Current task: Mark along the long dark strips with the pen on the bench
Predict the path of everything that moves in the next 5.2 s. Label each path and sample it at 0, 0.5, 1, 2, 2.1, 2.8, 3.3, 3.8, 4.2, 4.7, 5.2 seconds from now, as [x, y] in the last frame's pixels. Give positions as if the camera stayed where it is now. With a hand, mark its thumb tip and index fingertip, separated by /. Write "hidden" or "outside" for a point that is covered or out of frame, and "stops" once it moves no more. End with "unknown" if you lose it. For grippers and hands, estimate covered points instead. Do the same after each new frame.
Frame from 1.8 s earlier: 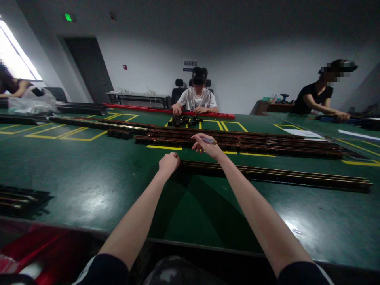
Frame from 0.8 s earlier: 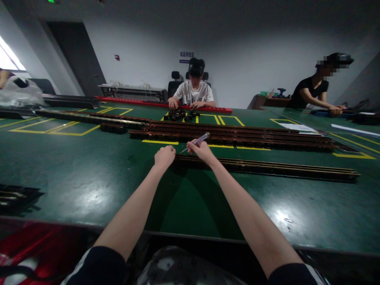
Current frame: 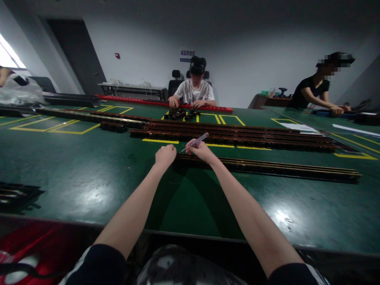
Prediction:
pale gray pen: [196, 142] [196, 141] [196, 142] [201, 141] [203, 141] [207, 140] [207, 140] [212, 143] [217, 142] stops
left hand: [173, 149]/[175, 154] [174, 148]/[175, 154] [174, 149]/[175, 154] [174, 149]/[175, 154] [174, 149]/[175, 154] [174, 149]/[176, 154] [179, 146]/[181, 150] [188, 151]/[186, 159] stops
right hand: [183, 147]/[186, 148] [185, 145]/[188, 147] [185, 145]/[188, 147] [191, 145]/[193, 147] [193, 145]/[195, 147] [198, 144]/[200, 146] [196, 145]/[199, 148] [201, 146]/[203, 150] [204, 146]/[208, 149] [208, 145]/[211, 148] [207, 145]/[211, 148]

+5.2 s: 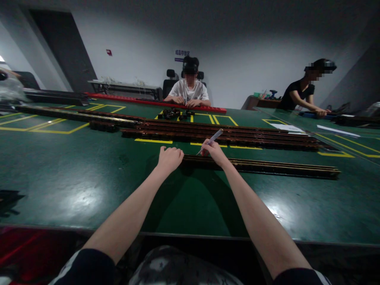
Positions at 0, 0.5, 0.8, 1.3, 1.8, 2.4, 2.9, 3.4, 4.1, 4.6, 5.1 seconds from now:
bundle of long dark gold-edged strips: [249, 166] [249, 166] [246, 166] [244, 167] [244, 167] [244, 167] [237, 166] [234, 165] stops
right hand: [200, 145]/[204, 148] [199, 144]/[203, 148] [196, 145]/[198, 149] [195, 147]/[198, 149] [201, 147]/[202, 150] [203, 146]/[204, 149] [194, 147]/[197, 150] [193, 148]/[194, 152] [202, 148]/[202, 150] stops

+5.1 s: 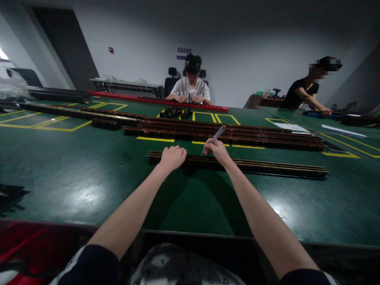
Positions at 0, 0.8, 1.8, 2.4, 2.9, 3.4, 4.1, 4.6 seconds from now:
pale gray pen: [214, 139] [207, 141] [212, 141] [215, 140] [207, 141] [215, 140] [214, 139] [207, 141]
bundle of long dark gold-edged strips: [236, 165] [226, 164] stops
right hand: [205, 145]/[206, 148] [196, 147]/[196, 150] [202, 146]/[202, 150] [205, 145]/[206, 149] [197, 148]/[198, 152] [205, 146]/[206, 149] [204, 145]/[204, 149] [197, 147]/[197, 152]

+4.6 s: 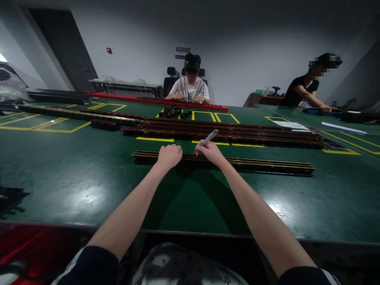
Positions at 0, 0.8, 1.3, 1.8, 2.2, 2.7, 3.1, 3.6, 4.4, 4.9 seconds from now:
pale gray pen: [206, 141] [215, 139] [219, 139] [221, 138] [220, 138] [219, 137] [215, 137] [210, 137] [207, 139] [208, 141]
bundle of long dark gold-edged strips: [223, 163] [222, 163] [222, 163] [222, 163] [222, 163] [222, 163] [218, 163] [213, 163] [206, 162] [203, 162]
left hand: [181, 148]/[180, 154] [180, 149]/[180, 155] [180, 149]/[180, 154] [180, 149]/[180, 154] [180, 148]/[180, 154] [187, 150]/[186, 156] [188, 151]/[187, 156] [188, 150]/[185, 156] [184, 151]/[183, 156] [181, 149]/[179, 156]
right hand: [196, 146]/[197, 151] [205, 145]/[206, 148] [210, 145]/[210, 149] [212, 143]/[213, 149] [212, 143]/[212, 149] [211, 143]/[211, 147] [207, 143]/[207, 147] [202, 142]/[202, 148] [196, 145]/[197, 149] [196, 145]/[196, 149]

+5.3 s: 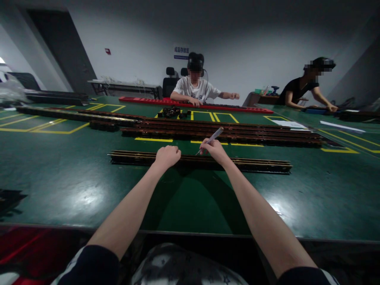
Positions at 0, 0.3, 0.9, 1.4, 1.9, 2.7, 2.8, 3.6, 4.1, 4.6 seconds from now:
bundle of long dark gold-edged strips: [201, 162] [201, 162] [201, 162] [198, 162] [195, 161] [192, 162] [192, 162] [192, 162] [188, 161] [181, 160]

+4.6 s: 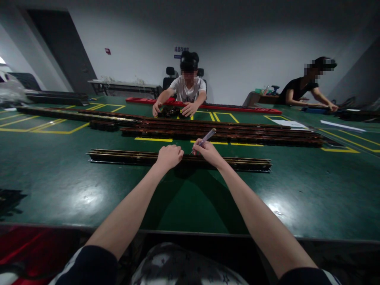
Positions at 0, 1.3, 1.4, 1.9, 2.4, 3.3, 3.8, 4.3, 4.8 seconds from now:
pale gray pen: [204, 140] [213, 138] [213, 138] [209, 138] [205, 140] [211, 139] stops
bundle of long dark gold-edged strips: [180, 160] [179, 160] [179, 160] [176, 160] [170, 159] stops
right hand: [193, 146]/[194, 150] [204, 145]/[204, 148] [203, 145]/[204, 148] [199, 144]/[200, 148] [194, 145]/[195, 149] [201, 144]/[202, 149] stops

